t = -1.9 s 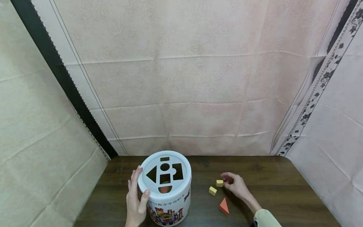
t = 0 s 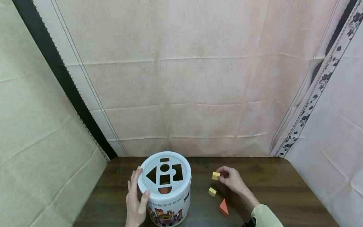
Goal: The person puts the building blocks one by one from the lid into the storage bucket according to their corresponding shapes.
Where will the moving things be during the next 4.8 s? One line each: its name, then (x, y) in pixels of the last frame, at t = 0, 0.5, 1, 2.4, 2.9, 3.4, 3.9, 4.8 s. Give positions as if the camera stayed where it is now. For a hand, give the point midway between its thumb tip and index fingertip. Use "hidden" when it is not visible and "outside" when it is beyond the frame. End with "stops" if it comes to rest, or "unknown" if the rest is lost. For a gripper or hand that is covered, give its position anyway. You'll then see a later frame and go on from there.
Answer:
small yellow rectangular block: (216, 176) (210, 168) (203, 158) (176, 153) (167, 156) hidden hidden hidden
right hand: (216, 176) (210, 168) (204, 158) (176, 153) (167, 155) (167, 156) (190, 158) (223, 191)

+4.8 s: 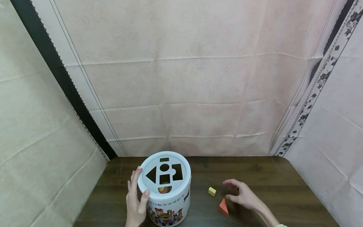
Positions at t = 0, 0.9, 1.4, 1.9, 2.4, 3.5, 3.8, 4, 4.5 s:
orange triangular block: (223, 207) (223, 207) (223, 207) (223, 207) (222, 202) (213, 178) (208, 173) (205, 170) (191, 162)
right hand: (223, 190) (225, 204) (224, 205) (223, 207) (223, 202) (214, 178) (209, 173) (206, 170) (192, 164)

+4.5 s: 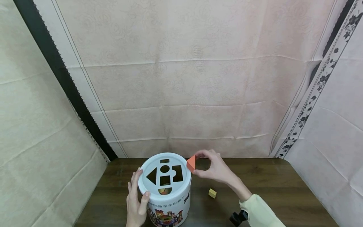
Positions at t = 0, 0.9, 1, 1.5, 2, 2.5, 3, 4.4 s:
orange triangular block: (191, 163) (159, 168) (157, 168) (152, 173) hidden hidden hidden hidden
right hand: (192, 165) (161, 169) (159, 170) (154, 173) (188, 156) (211, 174) (216, 186) (213, 193)

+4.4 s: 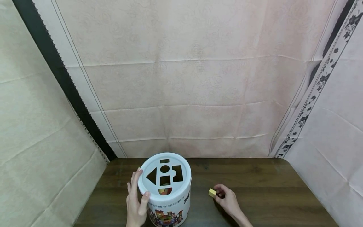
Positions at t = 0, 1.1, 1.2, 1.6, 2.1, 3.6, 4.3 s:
small yellow rectangular block: (212, 193) (214, 184) (214, 182) (211, 173) (205, 164) (173, 155) (165, 158)
right hand: (213, 193) (215, 184) (215, 183) (213, 174) (206, 165) (174, 155) (166, 157)

